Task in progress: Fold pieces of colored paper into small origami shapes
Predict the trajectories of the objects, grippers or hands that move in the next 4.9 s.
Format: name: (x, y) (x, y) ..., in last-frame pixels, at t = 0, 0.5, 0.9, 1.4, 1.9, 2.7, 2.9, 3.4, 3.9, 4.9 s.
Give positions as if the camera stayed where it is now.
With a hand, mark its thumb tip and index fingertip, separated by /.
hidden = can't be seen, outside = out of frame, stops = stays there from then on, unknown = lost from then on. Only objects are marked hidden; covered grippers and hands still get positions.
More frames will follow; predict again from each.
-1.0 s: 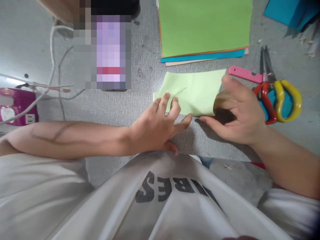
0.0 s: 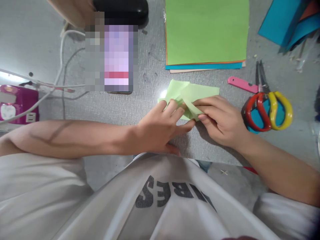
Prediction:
light green folded origami paper: (190, 99) (189, 99) (187, 98) (187, 97) (186, 98) (186, 99) (187, 99) (191, 100) (191, 100) (210, 83)
left hand: (177, 148)/(194, 119) (176, 148)/(195, 119) (176, 147)/(193, 117) (175, 147)/(194, 121) (175, 146)/(193, 119) (172, 146)/(179, 106) (169, 145)/(184, 108) (166, 144)/(187, 111) (165, 143)/(186, 110) (193, 101)/(174, 115)
right hand: (197, 116)/(188, 114) (196, 113)/(181, 109) (191, 110)/(187, 112) (190, 110)/(184, 100) (192, 109)/(179, 96) (192, 111)/(183, 94) (193, 111)/(188, 101) (199, 113)/(202, 105) (207, 104)/(208, 108) (233, 121)/(255, 45)

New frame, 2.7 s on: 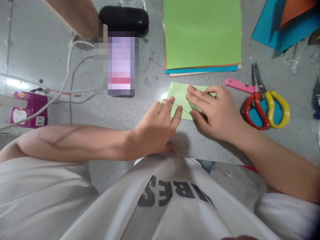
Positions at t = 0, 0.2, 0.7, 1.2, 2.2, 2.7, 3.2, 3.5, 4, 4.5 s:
light green folded origami paper: (186, 101) (187, 101) (191, 101) (191, 102) (207, 85) (197, 97) (194, 116) (189, 114) (196, 119) (206, 133)
left hand: (173, 146)/(180, 107) (170, 145)/(184, 109) (168, 145)/(188, 112) (167, 144)/(186, 111) (192, 102)/(175, 116) (193, 109)/(185, 93) (176, 130)/(173, 114) (177, 133)/(175, 120) (181, 130)/(178, 123) (186, 145)/(189, 139)
right hand: (192, 111)/(183, 96) (193, 112)/(188, 103) (199, 113)/(202, 106) (207, 105)/(208, 109) (230, 119)/(247, 50) (199, 115)/(203, 85) (203, 112)/(203, 104) (197, 128)/(184, 130) (202, 131)/(190, 129) (205, 119)/(199, 127)

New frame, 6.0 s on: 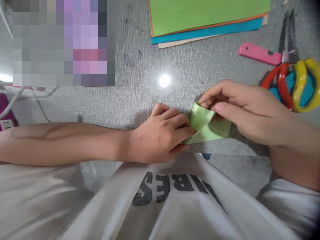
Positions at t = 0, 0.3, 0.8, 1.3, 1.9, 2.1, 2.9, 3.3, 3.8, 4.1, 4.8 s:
light green folded origami paper: (207, 125) (207, 126) (209, 126) (207, 126) (204, 125) (202, 125) (209, 125) (200, 120) (198, 121) (199, 121) (226, 111)
left hand: (185, 140)/(190, 134) (185, 138)/(185, 135) (186, 139)/(188, 136) (187, 137)/(187, 128) (187, 134)/(183, 129) (187, 134)/(184, 127) (186, 134)/(183, 130) (180, 150)/(185, 133) (172, 141)/(182, 139) (180, 147)/(184, 138) (199, 116)/(181, 115)

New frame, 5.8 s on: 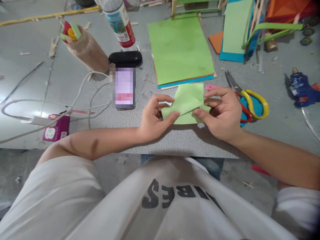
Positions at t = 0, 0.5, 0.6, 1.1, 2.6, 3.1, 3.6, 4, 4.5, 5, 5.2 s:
light green folded origami paper: (188, 105) (189, 107) (189, 107) (188, 109) (187, 107) (187, 107) (188, 112) (188, 111) (194, 103) (183, 107) (185, 110)
left hand: (181, 115)/(171, 103) (184, 119)/(176, 110) (183, 117)/(177, 108) (178, 110)/(178, 111) (186, 116)/(175, 117) (188, 117)/(174, 118) unknown
right hand: (187, 115)/(204, 99) (187, 114)/(191, 109) (188, 112)/(191, 109) (190, 110)/(190, 110) (186, 114)/(197, 106) (191, 108)/(200, 116) (180, 116)/(191, 119) (190, 112)/(195, 118) (193, 109)/(202, 114) (190, 116)/(190, 105) (188, 113)/(192, 106)

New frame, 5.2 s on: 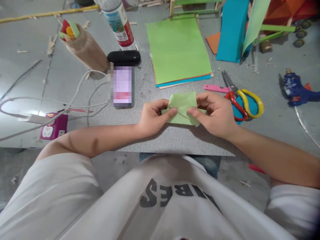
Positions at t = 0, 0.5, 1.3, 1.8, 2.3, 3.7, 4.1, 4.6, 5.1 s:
light green folded origami paper: (182, 109) (185, 114) (184, 116) (181, 118) (183, 118) (186, 110) (184, 111) (180, 115) (177, 115)
left hand: (182, 111)/(176, 109) (176, 106)/(175, 107) (183, 114)/(174, 109) (184, 117)/(177, 115) (183, 121)/(181, 121) (179, 124)/(178, 111) (180, 120)/(175, 118) (183, 129)/(176, 123) (185, 134)/(174, 118)
right hand: (185, 111)/(189, 105) (190, 106)/(191, 109) (192, 119)/(186, 115) (182, 116)/(182, 119) (186, 116)/(188, 118) (193, 113)/(198, 103) (186, 121)/(191, 104) (187, 124)/(183, 112) (185, 121)/(179, 119)

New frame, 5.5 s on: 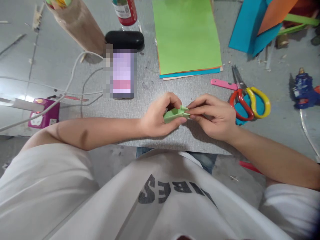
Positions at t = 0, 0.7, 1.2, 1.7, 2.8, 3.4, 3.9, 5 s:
light green folded origami paper: (180, 113) (187, 105) (189, 108) (186, 104) (189, 109) (190, 108) (189, 104) (192, 106)
left hand: (188, 129)/(177, 110) (187, 109)/(180, 104) (187, 111)/(180, 110) (182, 108)/(180, 103) (180, 120)/(188, 115) (183, 113)/(178, 110) (185, 110)/(178, 104) (180, 104)/(182, 109)
right hand: (187, 115)/(183, 116) (196, 104)/(208, 102) (195, 111)/(203, 111) (191, 114)/(193, 105) (191, 117)/(186, 114) (191, 116)/(191, 113) (186, 120)/(182, 105) (189, 112)/(180, 111)

